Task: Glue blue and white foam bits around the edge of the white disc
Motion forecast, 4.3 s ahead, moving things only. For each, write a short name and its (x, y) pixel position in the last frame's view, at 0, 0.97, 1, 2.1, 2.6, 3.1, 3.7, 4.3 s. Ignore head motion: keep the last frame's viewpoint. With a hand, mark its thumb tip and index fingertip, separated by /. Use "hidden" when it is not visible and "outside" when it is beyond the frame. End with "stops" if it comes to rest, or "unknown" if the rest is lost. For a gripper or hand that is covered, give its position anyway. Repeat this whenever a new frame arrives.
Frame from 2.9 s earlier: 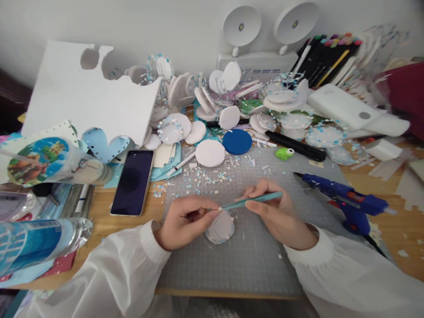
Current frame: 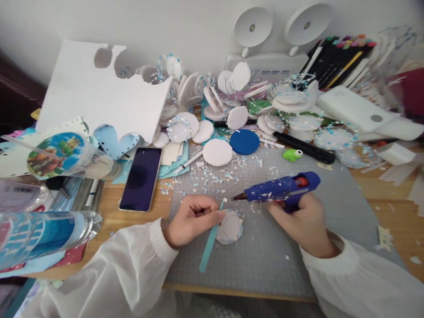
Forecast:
teal tweezers: (211, 240) (212, 240) (212, 240) (209, 241) (205, 241) (208, 235) (294, 181) (281, 194)
blue hot glue gun: (284, 189) (278, 190) (278, 190) (349, 175) (341, 196) stops
left hand: (228, 212)/(215, 227) (227, 213)/(216, 227) (227, 214)/(216, 227) (225, 211)/(216, 226) (220, 206)/(216, 221) unknown
right hand: (273, 199)/(285, 214) (270, 200)/(282, 214) (270, 200)/(282, 214) (311, 182)/(327, 192) unknown

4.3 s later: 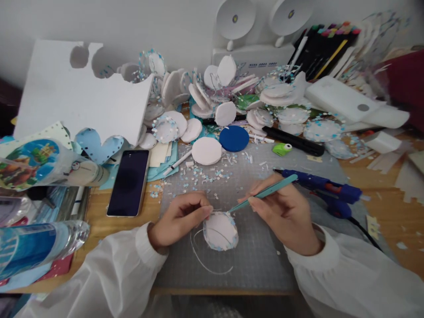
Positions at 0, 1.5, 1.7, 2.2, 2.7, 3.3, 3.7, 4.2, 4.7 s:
teal tweezers: (265, 193) (253, 190) (251, 193) (258, 185) (265, 187) (254, 188) (262, 184) (247, 196) (253, 193)
white disc edged with blue and white foam bits: (220, 231) (219, 230) (218, 232) (217, 233) (218, 234) (221, 245) stops
left hand: (214, 207)/(206, 223) (213, 208)/(201, 224) (213, 208)/(200, 224) (212, 210)/(198, 224) (217, 216)/(200, 230) (212, 215)/(214, 225) (206, 199)/(213, 201) (212, 203)/(215, 201) (208, 202)/(209, 204)
right hand: (250, 199)/(253, 196) (243, 197)/(244, 194) (241, 201)/(241, 197) (247, 190)/(249, 185) (245, 184)/(250, 183) (240, 184)/(241, 185) (244, 183)/(250, 185) (233, 200)/(239, 199) (238, 198)/(244, 195)

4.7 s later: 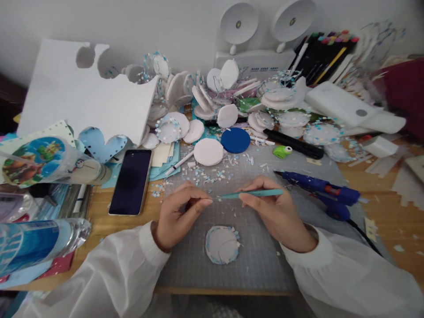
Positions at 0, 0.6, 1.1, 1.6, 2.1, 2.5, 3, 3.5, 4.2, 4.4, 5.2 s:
teal tweezers: (254, 193) (254, 202) (266, 188) (259, 194) (280, 184) (284, 191) (239, 233) (214, 229) (200, 250) (200, 250) (201, 253)
left hand: (210, 201)/(211, 203) (219, 213)/(216, 214) (209, 198)/(214, 193) (216, 206)/(219, 192) (209, 195)/(210, 198) (196, 186)/(200, 203) (221, 210)/(218, 227) (209, 195)/(205, 212) (221, 228)/(197, 236) (222, 230)/(198, 237) (222, 234)/(197, 238)
right hand: (240, 198)/(245, 195) (242, 205)/(250, 203) (258, 188)/(265, 190) (248, 195)/(254, 196) (269, 184)/(277, 186) (266, 191)/(276, 191) (238, 233)/(227, 239) (237, 218)/(225, 219) (225, 217)/(225, 225) (225, 217)/(226, 227) (226, 217)/(227, 228)

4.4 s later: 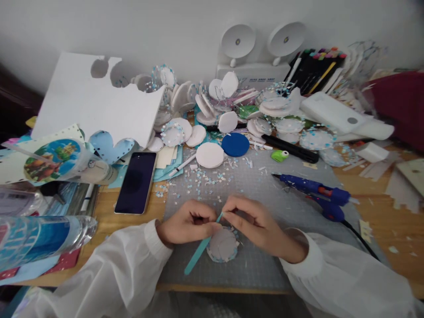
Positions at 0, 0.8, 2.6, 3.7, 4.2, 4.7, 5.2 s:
blue hot glue gun: (318, 192) (318, 192) hidden (265, 188) stops
left hand: (222, 226)/(200, 234) (223, 230)/(199, 235) (217, 216)/(206, 228) (219, 216)/(199, 228) (219, 217)/(201, 231) (220, 217)/(197, 227) (220, 218)/(198, 228)

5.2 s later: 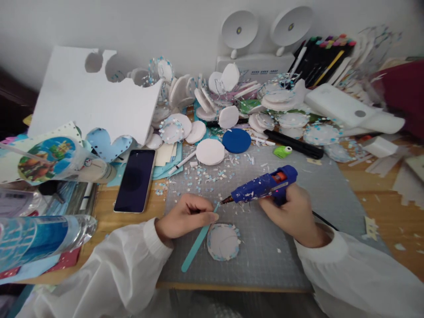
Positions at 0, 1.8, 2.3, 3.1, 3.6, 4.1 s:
teal tweezers: (199, 240) (199, 239) (207, 235) (259, 191) (252, 193) (251, 196)
blue hot glue gun: (267, 185) (328, 185) stops
left hand: (221, 217)/(198, 227) (213, 205)/(210, 223) (207, 193)/(188, 207) (220, 222)/(212, 233) (219, 219)/(205, 227) (219, 218)/(205, 228)
right hand: (265, 193)/(274, 199) (301, 209)/(298, 205) (208, 224)/(198, 219) (251, 196)/(248, 196) (245, 199)/(244, 199) (245, 204)/(243, 204)

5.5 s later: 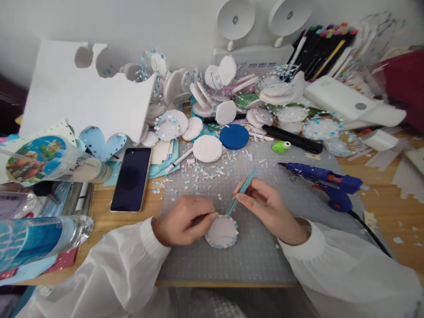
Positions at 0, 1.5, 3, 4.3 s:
teal tweezers: (242, 191) (258, 194) (256, 193) (217, 234)
left hand: (215, 217)/(201, 225) (211, 198)/(214, 192) (215, 200)/(216, 200) (207, 200)/(208, 217)
right hand: (237, 195)/(235, 193) (242, 196)/(248, 195) (243, 195)/(249, 195) (216, 225)/(211, 228)

